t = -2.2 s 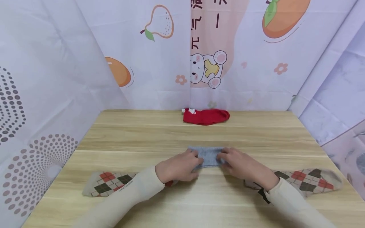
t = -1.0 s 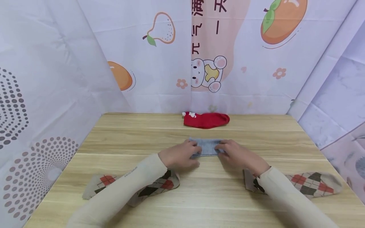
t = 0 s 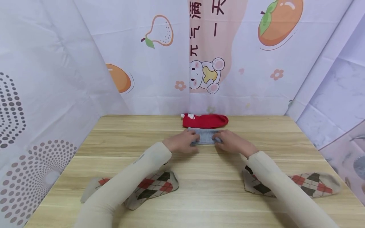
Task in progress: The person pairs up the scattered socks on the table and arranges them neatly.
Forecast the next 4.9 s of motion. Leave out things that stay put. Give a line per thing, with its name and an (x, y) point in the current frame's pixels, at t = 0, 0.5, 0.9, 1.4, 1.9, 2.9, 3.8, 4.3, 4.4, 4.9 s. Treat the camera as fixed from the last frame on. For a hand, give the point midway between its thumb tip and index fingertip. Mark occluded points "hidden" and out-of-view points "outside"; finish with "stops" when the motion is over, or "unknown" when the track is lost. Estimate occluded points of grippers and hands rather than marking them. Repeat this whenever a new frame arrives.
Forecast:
beige argyle sock: (140, 193) (140, 193) (140, 193) (140, 193) (140, 193) (141, 188) (153, 175) (164, 174) (166, 173) (176, 168)
left hand: (198, 148) (196, 143) (178, 150) (147, 164) (110, 179) (107, 176) (112, 168) (122, 170) (124, 170) (133, 165)
right hand: (213, 142) (213, 141) (202, 149) (183, 166) (172, 182) (172, 179) (192, 173) (206, 171) (209, 169) (219, 164)

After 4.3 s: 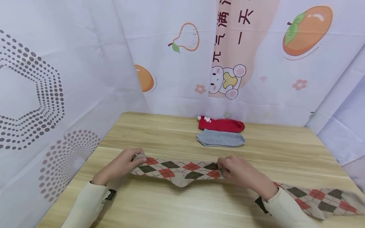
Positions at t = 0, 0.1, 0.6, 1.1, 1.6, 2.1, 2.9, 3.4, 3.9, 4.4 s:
beige argyle sock: (180, 172) (182, 171) (192, 168) (203, 160) (214, 156) (222, 154) (224, 156) (225, 156) (226, 156) (228, 153)
left hand: (143, 163) (145, 163) (154, 160) (166, 153) (180, 148) (190, 145) (194, 148) (192, 148) (192, 146) (204, 152)
right hand: (223, 172) (226, 171) (236, 167) (247, 161) (257, 158) (262, 155) (259, 154) (259, 154) (262, 152) (278, 156)

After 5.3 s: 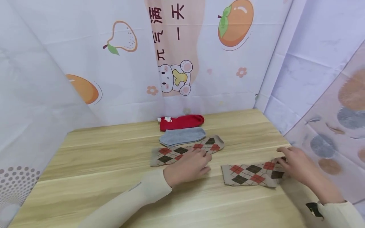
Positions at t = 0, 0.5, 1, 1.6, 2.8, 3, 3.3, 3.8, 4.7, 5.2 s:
beige argyle sock: (264, 174) (264, 174) (256, 168) (254, 165) (234, 165) (222, 163) (208, 160) (182, 156) (177, 142) (180, 144)
left hand: (208, 167) (226, 173) (227, 176) (226, 171) (203, 174) (194, 175) (182, 174) (166, 170) (152, 152) (155, 153)
right hand: (279, 157) (292, 159) (294, 163) (299, 164) (285, 159) (276, 156) (263, 154) (245, 149) (216, 135) (217, 141)

